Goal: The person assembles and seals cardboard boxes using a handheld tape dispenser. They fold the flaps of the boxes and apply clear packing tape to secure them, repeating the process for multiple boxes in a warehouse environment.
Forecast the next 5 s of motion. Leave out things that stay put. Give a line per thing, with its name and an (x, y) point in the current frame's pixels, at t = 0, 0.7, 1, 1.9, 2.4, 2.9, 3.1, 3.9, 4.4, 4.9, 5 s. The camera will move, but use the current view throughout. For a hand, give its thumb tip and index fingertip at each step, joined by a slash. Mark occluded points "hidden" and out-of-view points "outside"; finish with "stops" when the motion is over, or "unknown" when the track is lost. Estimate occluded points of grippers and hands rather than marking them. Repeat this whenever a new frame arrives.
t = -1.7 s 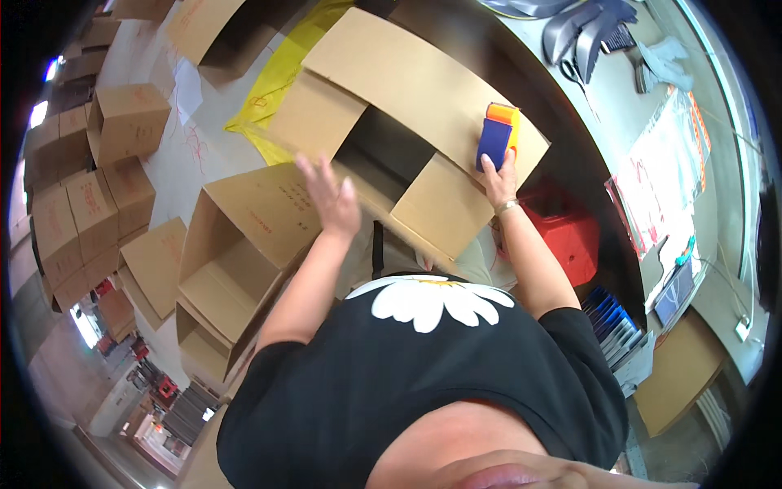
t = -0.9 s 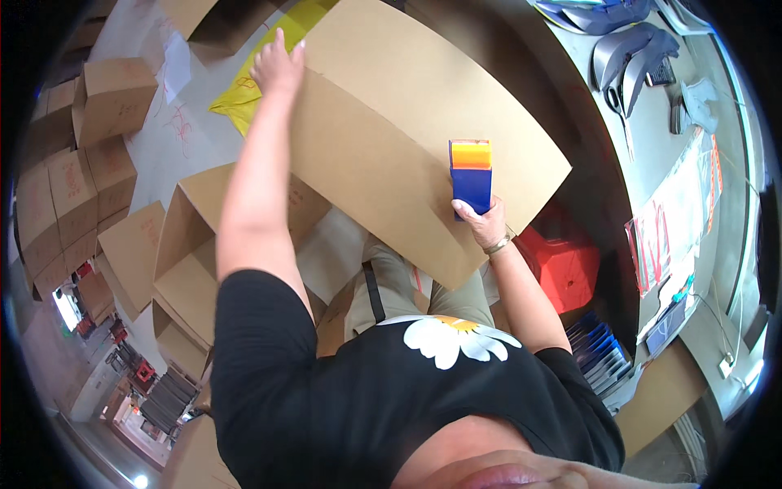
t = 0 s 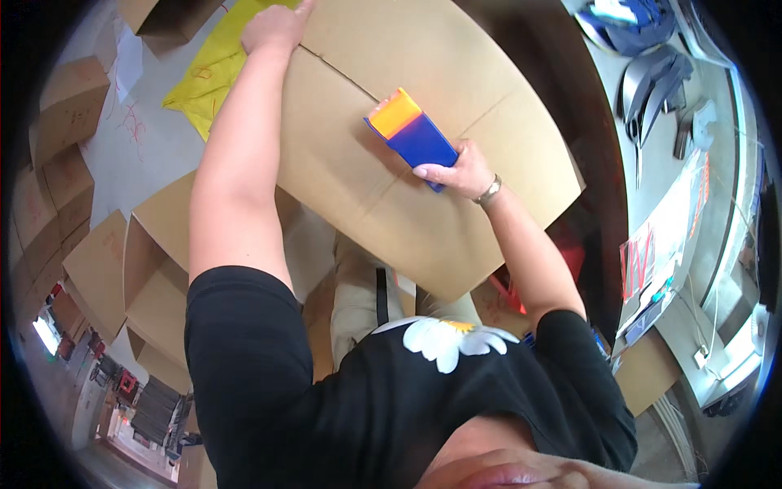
large brown cardboard box: (415, 141) (405, 119) (400, 121) (400, 121) (400, 121) (400, 121) (396, 114) (439, 146) (443, 163) (473, 185) (478, 182)
blue and orange tape dispenser: (412, 137) (427, 125) (407, 124) (398, 117) (389, 115) (389, 116) (388, 117) (402, 140) (500, 249) (513, 261) (520, 269)
left hand: outside/(285, 19) (318, 41)/(302, 26) (337, 51)/(314, 23) (364, 64)/(369, 69) outside (275, 13)/(278, 15) (304, 34)/(306, 38) (288, 33)/(252, 26) (348, 84)/(327, 43) (476, 200)/(467, 156) (474, 199)/(466, 156)
right hand: (416, 179)/(427, 174) (426, 159)/(433, 157) (410, 155)/(418, 152) (399, 153)/(415, 153) (385, 139)/(405, 147) (389, 137)/(406, 147) (385, 137)/(403, 146) (400, 171)/(415, 175) (504, 272)/(500, 255) (516, 285)/(514, 279) (524, 294)/(525, 290)

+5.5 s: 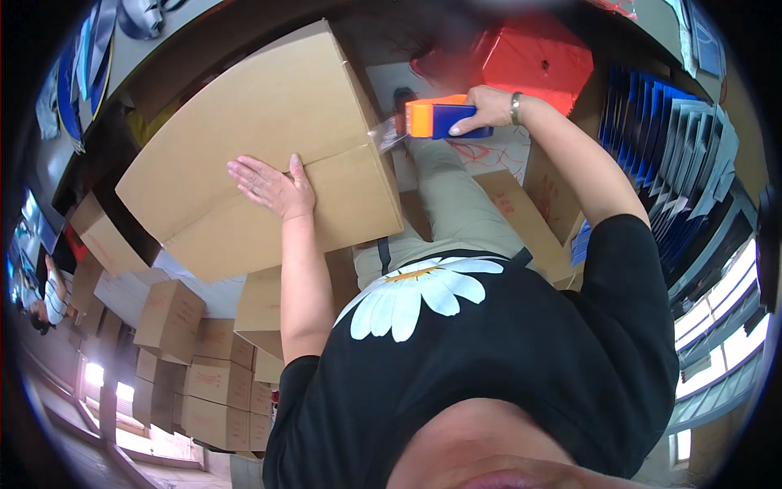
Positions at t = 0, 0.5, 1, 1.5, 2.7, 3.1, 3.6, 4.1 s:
large brown cardboard box: (255, 169) (259, 165) (262, 161) (255, 176) (272, 195) (272, 195) (289, 164) (291, 174)
blue and orange tape dispenser: (445, 119) (424, 73) (420, 94) (406, 75) (347, 231) (386, 208) (347, 126) (354, 125)
right hand: (454, 134)/(474, 125) (413, 95)/(433, 98) (403, 110)/(418, 112) (387, 94)/(408, 93) (355, 265)/(355, 240) (394, 239)/(391, 224) (346, 139)/(349, 147) (351, 143)/(356, 154)

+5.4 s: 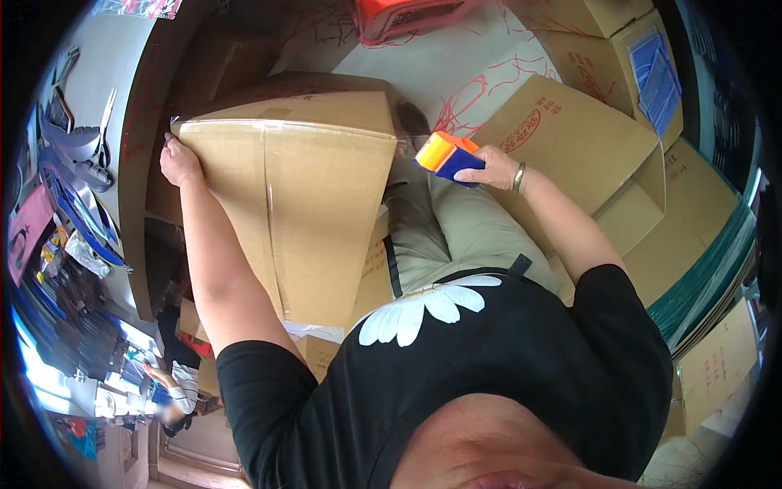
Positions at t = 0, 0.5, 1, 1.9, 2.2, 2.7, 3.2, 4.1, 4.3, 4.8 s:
large brown cardboard box: hidden (284, 199) (281, 195) (295, 198) (297, 206) (283, 195) (283, 256) (272, 314) (272, 314) (287, 243)
blue and orange tape dispenser: (448, 159) (452, 166) (447, 114) (422, 92) (449, 134) (427, 94) (328, 274) (304, 339) (299, 342) (290, 321)
right hand: (459, 179)/(466, 173) (461, 180)/(466, 172) (434, 129)/(445, 133) (408, 98)/(411, 103) (436, 124)/(425, 127) (401, 103)/(400, 105) (342, 293)/(350, 276) (321, 353)/(324, 342) (311, 354)/(317, 343) (295, 330)/(303, 322)

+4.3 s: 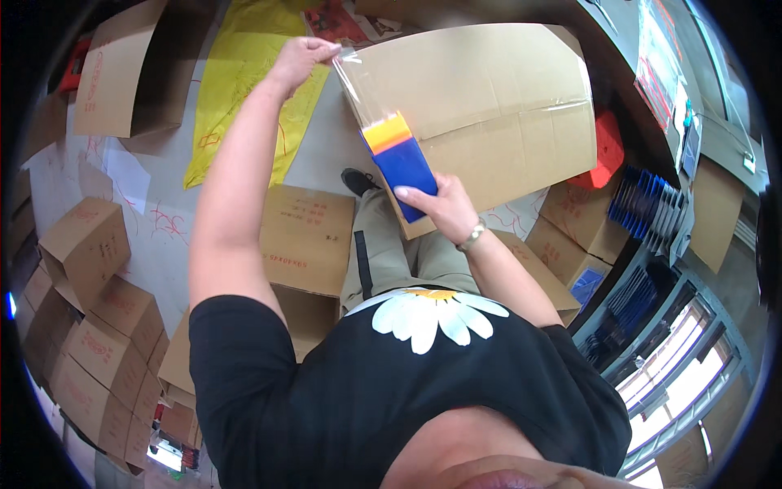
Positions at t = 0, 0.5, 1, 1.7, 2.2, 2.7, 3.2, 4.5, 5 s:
large brown cardboard box: (474, 120) (464, 116) (471, 132) (432, 162) (425, 162) (454, 138) (468, 133) (478, 123) (481, 119)
blue and orange tape dispenser: (401, 164) (372, 137) (372, 143) (411, 286) (404, 252) (446, 248) (494, 261) (519, 192) (530, 165)
left hand: (337, 46)/(339, 54) (335, 66)/(327, 65) (381, 48)/(364, 52) (348, 39)/(350, 27) (326, 31)/(333, 39) (315, 43)/(344, 40) (354, 119)/(340, 115) (392, 125)/(367, 116) (524, 122)/(525, 136)
right hand: (400, 192)/(401, 192) (365, 150)/(369, 157) (364, 160)/(367, 164) (411, 303)/(415, 301) (402, 254)/(410, 264) (444, 243)/(443, 257) (492, 261)/(493, 274) (520, 215)/(518, 214) (537, 191)/(528, 186)

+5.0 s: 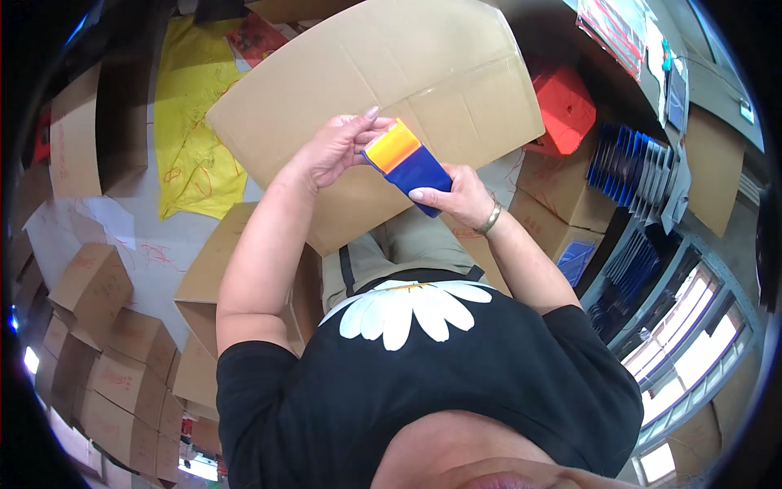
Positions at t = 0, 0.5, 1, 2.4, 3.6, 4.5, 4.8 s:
large brown cardboard box: (373, 116) (373, 116) (373, 116) (399, 119) (356, 115) (346, 100) (345, 95)
blue and orange tape dispenser: (407, 165) (427, 156) (420, 144) (378, 68) (435, 224) (430, 223) (440, 226)
left hand: (380, 118)/(393, 131) (394, 115)/(407, 129) (387, 102)/(399, 117) (309, 39)/(301, 34) (327, 5)/(298, 22) (319, 2)/(288, 21) (314, 3)/(283, 21)
right hand: (413, 197)/(414, 188) (435, 190)/(429, 178) (429, 174)/(429, 166) (374, 71)/(375, 86) (437, 237)/(436, 244) (432, 242)/(434, 246) (443, 234)/(434, 242)

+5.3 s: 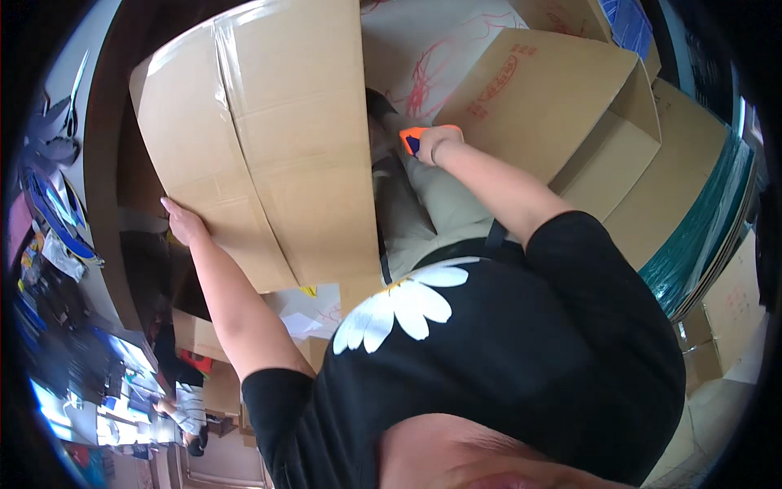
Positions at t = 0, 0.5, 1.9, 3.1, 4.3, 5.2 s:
large brown cardboard box: (263, 147) (278, 144) (270, 249) (357, 366) stops
blue and orange tape dispenser: (423, 139) (397, 108) hidden (293, 279) (370, 254) (436, 180)
left hand: (162, 198)/(179, 206) (170, 194)/(179, 199) (271, 480)/(278, 460) (389, 352)/(390, 362) (609, 219)/(628, 231) (659, 210)/(662, 226)
right hand: (411, 149)/(429, 146) (362, 94)/(362, 103) (285, 217)/(288, 209) (302, 279)/(288, 267) (363, 248)/(358, 248) (442, 166)/(422, 168)

